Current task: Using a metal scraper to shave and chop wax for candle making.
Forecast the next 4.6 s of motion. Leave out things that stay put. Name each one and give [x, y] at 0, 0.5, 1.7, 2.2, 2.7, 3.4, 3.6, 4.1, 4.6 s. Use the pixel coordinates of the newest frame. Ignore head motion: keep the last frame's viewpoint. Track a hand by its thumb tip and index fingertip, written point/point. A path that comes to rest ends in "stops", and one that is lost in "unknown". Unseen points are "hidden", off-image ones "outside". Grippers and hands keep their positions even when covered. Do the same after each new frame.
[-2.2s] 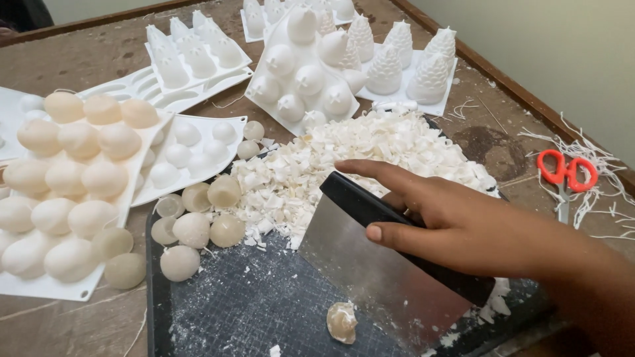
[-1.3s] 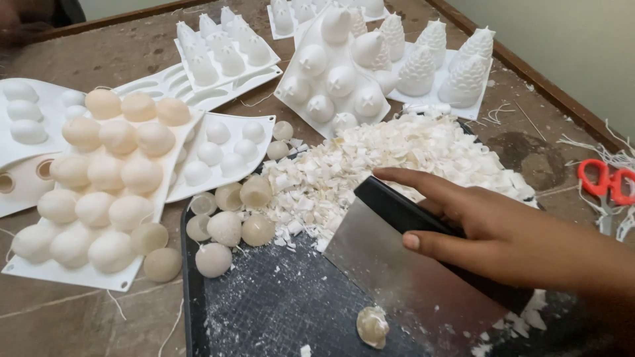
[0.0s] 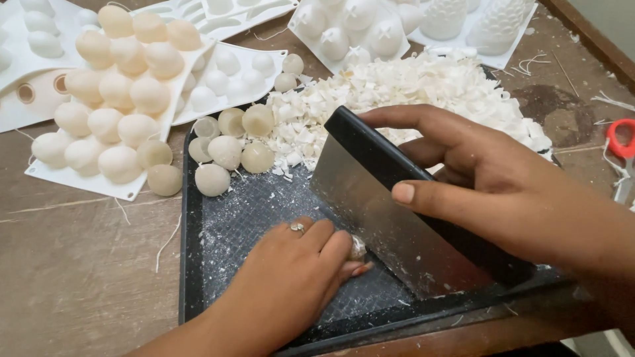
metal scraper with black handle: [405, 213] [372, 223] [356, 205] [332, 189] [381, 210] [346, 191] [346, 191] [383, 213] [349, 194]
left hand: [359, 273]/[337, 260] [360, 269]/[339, 257] [358, 269]/[344, 248] [355, 267]/[353, 240] [359, 270]/[340, 262] [358, 270]/[341, 256] [357, 271]/[346, 254] [356, 273]/[340, 262] [353, 273]/[343, 257]
right hand: [399, 193]/[365, 128] [343, 204]/[313, 142] [361, 214]/[317, 140] [336, 208]/[292, 129] [365, 188]/[326, 122] [347, 193]/[302, 119] [343, 191]/[301, 123] [380, 193]/[335, 123] [348, 198]/[307, 130]

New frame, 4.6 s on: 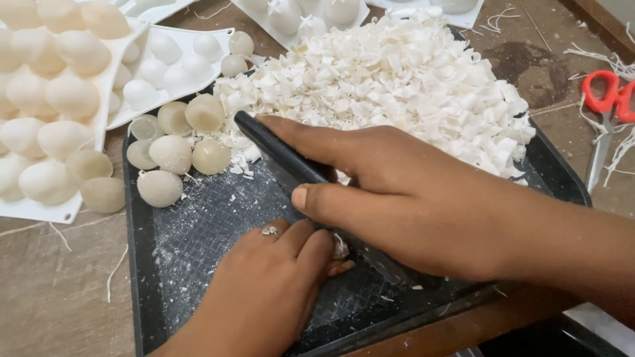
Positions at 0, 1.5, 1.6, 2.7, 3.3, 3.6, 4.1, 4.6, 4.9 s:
metal scraper with black handle: [313, 188] [349, 200] [356, 200] [356, 206] [323, 204] [357, 195] [364, 193] [355, 201] [360, 206]
left hand: [332, 268]/[321, 253] [335, 269]/[322, 259] [332, 269]/[322, 259] [332, 269]/[322, 262] [335, 269]/[325, 260] [333, 270]/[323, 263] [326, 270]/[323, 264] [349, 273]/[314, 259] [335, 268]/[317, 246]
right hand: [309, 194]/[261, 124] [339, 173]/[292, 107] [345, 173]/[296, 106] [350, 181]/[301, 106] [312, 182]/[274, 123] [347, 168]/[328, 96] [348, 134]/[379, 144] [346, 195]/[338, 119] [358, 201]/[331, 108]

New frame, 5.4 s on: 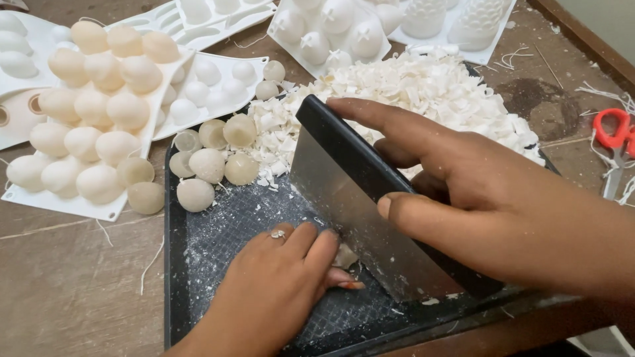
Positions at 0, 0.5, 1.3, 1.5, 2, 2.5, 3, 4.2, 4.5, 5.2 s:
metal scraper with black handle: [375, 206] [376, 216] [354, 218] [348, 216] [259, 164] [316, 201] [332, 197] [334, 197] [317, 197] [353, 186]
left hand: [350, 277]/[318, 257] [355, 286]/[319, 264] [349, 278]/[322, 267] [346, 276]/[323, 266] [317, 277]/[320, 260] [339, 276]/[327, 262] [350, 275]/[323, 266] stops
right hand: [407, 210]/[340, 105] [400, 209]/[336, 120] [369, 225]/[317, 123] [355, 221]/[309, 128] [341, 242]/[269, 151] [319, 210]/[278, 125] [339, 197]/[300, 101] [327, 197]/[292, 92] [312, 197]/[282, 107] [355, 171]/[304, 78]

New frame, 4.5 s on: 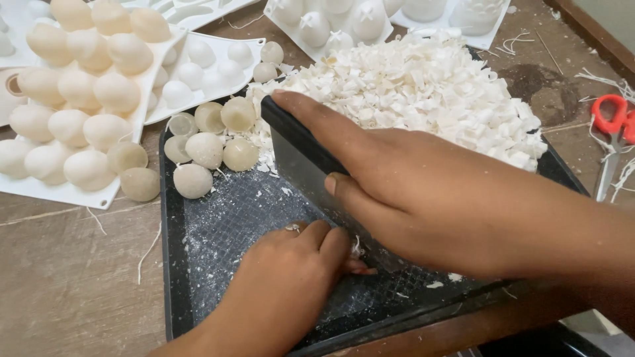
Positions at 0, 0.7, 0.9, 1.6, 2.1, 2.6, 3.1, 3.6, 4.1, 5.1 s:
metal scraper with black handle: [327, 188] [367, 176] [348, 183] [373, 176] [358, 181] [335, 181] [341, 185] [393, 128] [356, 177] [276, 138]
left hand: [357, 267]/[333, 257] [358, 268]/[334, 260] [359, 269]/[334, 260] [362, 270]/[335, 259] [363, 271]/[334, 261] [359, 266]/[339, 255] [358, 267]/[339, 254] [360, 270]/[327, 258] [346, 263]/[324, 253] [319, 260]/[324, 243]
right hand: [323, 188]/[290, 94] [370, 161]/[316, 62] [345, 172]/[305, 69] [362, 157]/[316, 72] [345, 156]/[304, 84] [325, 167]/[291, 88] [334, 164]/[305, 89] [401, 106]/[355, 14] [352, 161]/[304, 66] [332, 211]/[281, 100]

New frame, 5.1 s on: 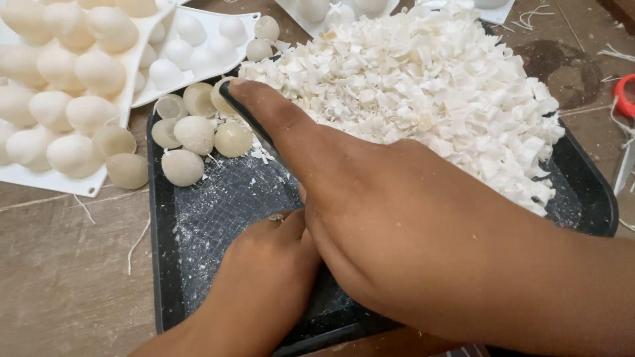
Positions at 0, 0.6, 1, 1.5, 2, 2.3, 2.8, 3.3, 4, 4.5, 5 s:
metal scraper with black handle: [256, 127] [332, 168] [330, 170] [250, 137] [309, 168] [317, 168] [310, 169] [326, 162] [382, 125] [357, 147] [336, 173]
left hand: [310, 254]/[315, 237] [340, 257]/[318, 244] [334, 258]/[320, 243] [312, 257]/[315, 243] [339, 259]/[320, 245] [338, 258]/[320, 246] [334, 256]/[321, 240] [327, 261]/[325, 244] [342, 257]/[314, 243] [341, 266]/[303, 244] [330, 259]/[311, 248]
right hand: [319, 205]/[261, 86] [335, 166]/[299, 61] [329, 164]/[292, 64] [311, 203]/[245, 89] [319, 177]/[274, 76] [340, 175]/[277, 61] [321, 188]/[281, 84] [348, 167]/[288, 80] [389, 113]/[333, 9] [366, 146]/[308, 39] [359, 173]/[285, 69]

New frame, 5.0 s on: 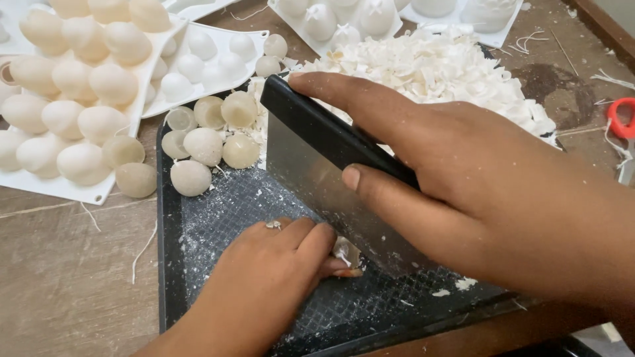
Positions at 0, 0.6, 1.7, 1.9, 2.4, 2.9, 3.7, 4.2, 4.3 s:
metal scraper with black handle: [349, 183] [355, 179] [359, 183] [366, 183] [332, 194] [367, 177] [348, 184] [368, 173] [364, 176]
small beige wax piece: [345, 253] [347, 254] [351, 257] [351, 257] [352, 254] [356, 258] [355, 258] [354, 262] [352, 264]
left hand: [337, 268]/[318, 255] [324, 268]/[329, 252] [327, 270]/[331, 255] [328, 271]/[333, 256] [328, 270]/[335, 254] [327, 272]/[339, 256] [329, 272]/[336, 255] [331, 275]/[338, 260] [330, 274]/[338, 260]
right hand: [372, 184]/[304, 81] [373, 178]/[311, 69] [366, 181]/[318, 82] [361, 174]/[326, 70] [322, 186]/[298, 102] [382, 172]/[324, 71] [332, 171]/[308, 88] [369, 157]/[317, 60] [366, 158]/[317, 64]

